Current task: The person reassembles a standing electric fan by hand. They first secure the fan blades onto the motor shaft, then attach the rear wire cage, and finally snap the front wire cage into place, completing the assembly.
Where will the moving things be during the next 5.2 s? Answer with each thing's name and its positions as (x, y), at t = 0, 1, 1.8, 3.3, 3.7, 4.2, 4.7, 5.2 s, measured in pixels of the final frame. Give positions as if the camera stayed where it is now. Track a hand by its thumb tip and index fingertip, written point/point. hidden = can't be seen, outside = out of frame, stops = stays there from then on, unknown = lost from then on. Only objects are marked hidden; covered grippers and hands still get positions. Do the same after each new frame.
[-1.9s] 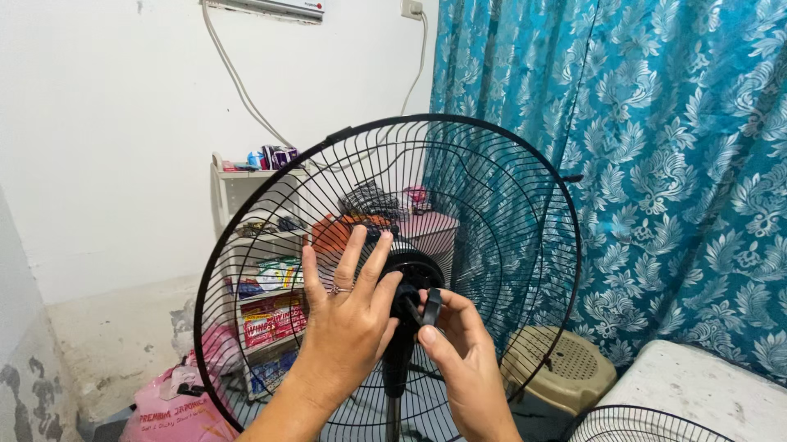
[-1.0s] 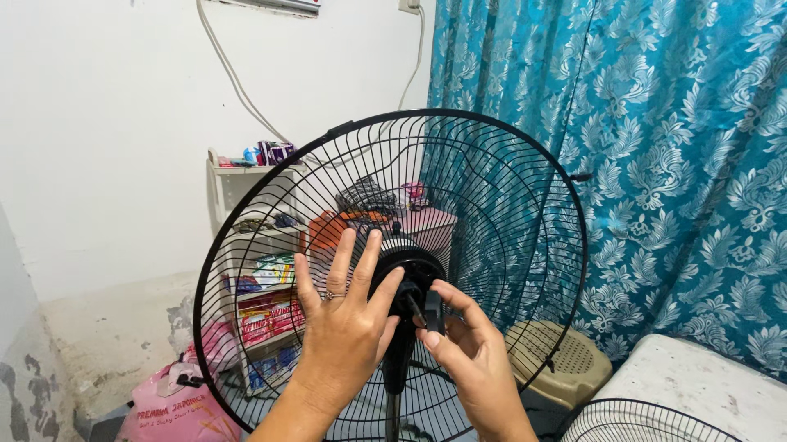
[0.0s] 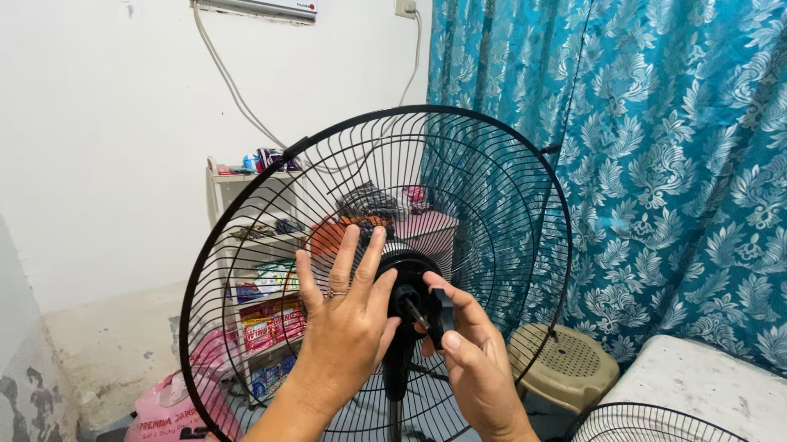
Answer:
black plastic lock nut: (440, 316) (441, 315) (444, 345) (418, 305) stops
left hand: (398, 323)/(390, 275) (399, 343)/(416, 261) (399, 347)/(421, 260) (399, 320)/(419, 261) (398, 322)/(420, 260) (404, 324)/(420, 260) stops
right hand: (449, 330)/(433, 283) (447, 326)/(432, 287) (427, 373)/(454, 312) (390, 317)/(432, 287) (393, 320)/(416, 279) (394, 328)/(414, 284) (400, 327)/(426, 277) (396, 320)/(440, 264)

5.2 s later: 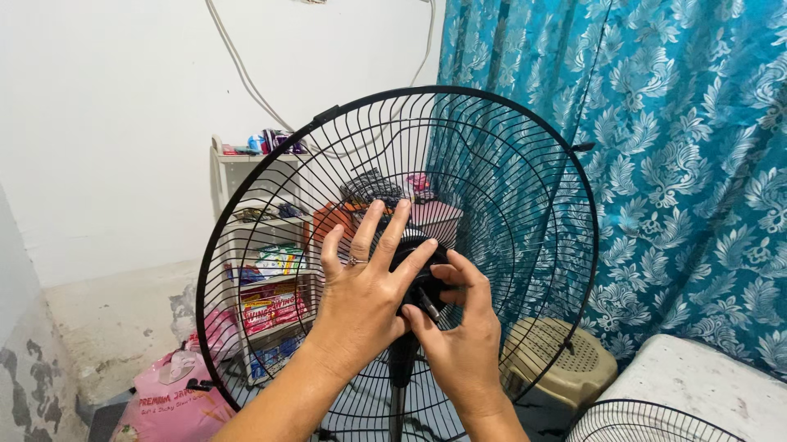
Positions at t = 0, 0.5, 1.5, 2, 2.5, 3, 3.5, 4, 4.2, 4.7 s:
right hand: (405, 306)/(452, 252) (406, 309)/(449, 255) (419, 319)/(430, 272) (408, 313)/(435, 270) (401, 301)/(445, 306) (410, 314)/(431, 264) (404, 308)/(423, 267) (413, 313)/(418, 273) (413, 314)/(422, 271) (405, 306)/(429, 267)

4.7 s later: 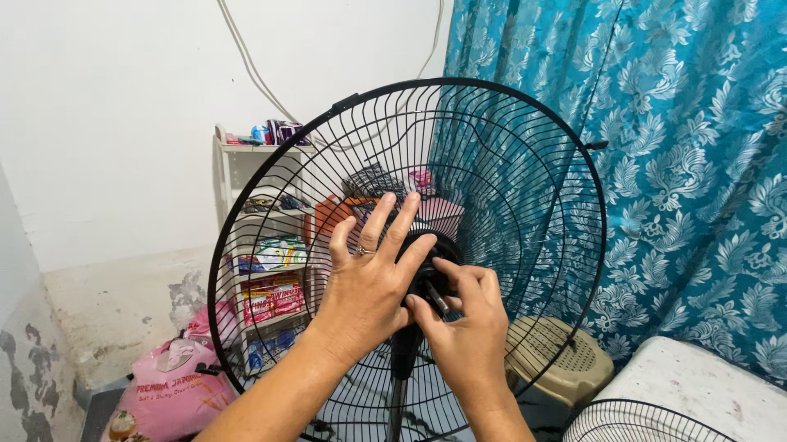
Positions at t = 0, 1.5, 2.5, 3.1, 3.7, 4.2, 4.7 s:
left hand: (417, 306)/(429, 238) (416, 315)/(430, 237) (418, 316)/(430, 236) (418, 305)/(432, 237) (422, 302)/(431, 236) (414, 301)/(433, 239) (403, 298)/(426, 241)
right hand: (411, 297)/(437, 259) (422, 309)/(431, 260) (431, 307)/(419, 267) (410, 306)/(456, 245) (414, 292)/(437, 260) (412, 303)/(433, 261) (411, 305)/(431, 258)

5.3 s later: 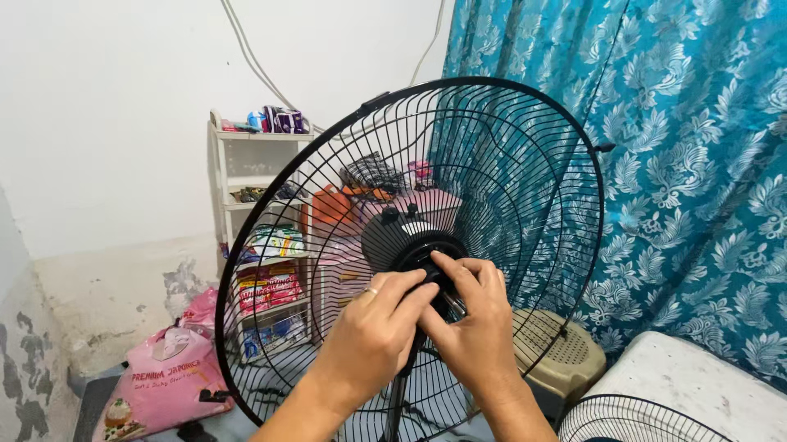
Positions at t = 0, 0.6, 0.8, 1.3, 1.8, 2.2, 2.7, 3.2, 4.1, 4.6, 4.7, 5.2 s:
black wire rear fan cage: (411, 255) (419, 249) (419, 249) (440, 254) (446, 253) (443, 253) stops
left hand: (412, 318)/(427, 283) (310, 299)/(290, 259) (276, 279)/(256, 222) (268, 264)/(259, 196) (275, 250)/(266, 214) (271, 250)/(267, 216) (267, 250)/(260, 217) (267, 251)/(263, 219) (267, 249)/(260, 217) (266, 249)/(261, 215) (268, 249)/(264, 217) (267, 250)/(263, 221)
right hand: (420, 301)/(437, 254) (421, 299)/(439, 253) (421, 299)/(438, 252) (428, 297)/(450, 253) (430, 296)/(459, 258) (431, 298)/(453, 256) (430, 300)/(458, 261) (434, 304)/(460, 263) (420, 285)/(460, 265) (426, 295)/(463, 261) (424, 288)/(467, 273) (419, 304)/(461, 260)

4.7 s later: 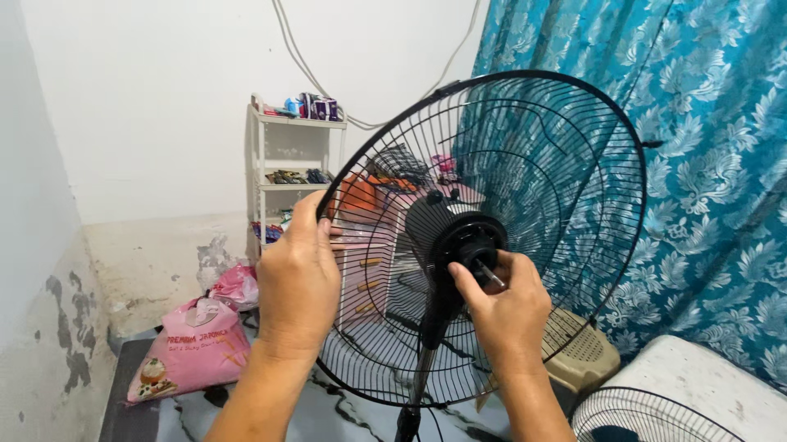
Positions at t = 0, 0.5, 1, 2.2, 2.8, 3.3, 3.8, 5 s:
right hand: (457, 268)/(497, 257) (452, 282)/(495, 244) (455, 266)/(499, 259) (458, 283)/(506, 248) (457, 290)/(509, 267) (459, 293)/(503, 256) (466, 293)/(510, 276) (464, 287)/(501, 247)

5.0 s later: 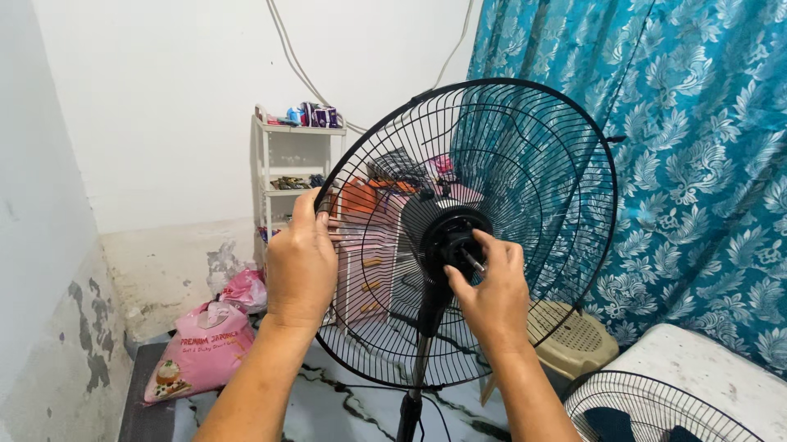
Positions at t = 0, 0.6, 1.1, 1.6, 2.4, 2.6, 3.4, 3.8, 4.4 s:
right hand: (449, 268)/(480, 231) (446, 274)/(478, 232) (444, 273)/(486, 236) (448, 276)/(487, 232) (446, 253)/(479, 259) (447, 267)/(479, 279) (447, 274)/(477, 227) (441, 260)/(482, 247) (448, 270)/(472, 233)

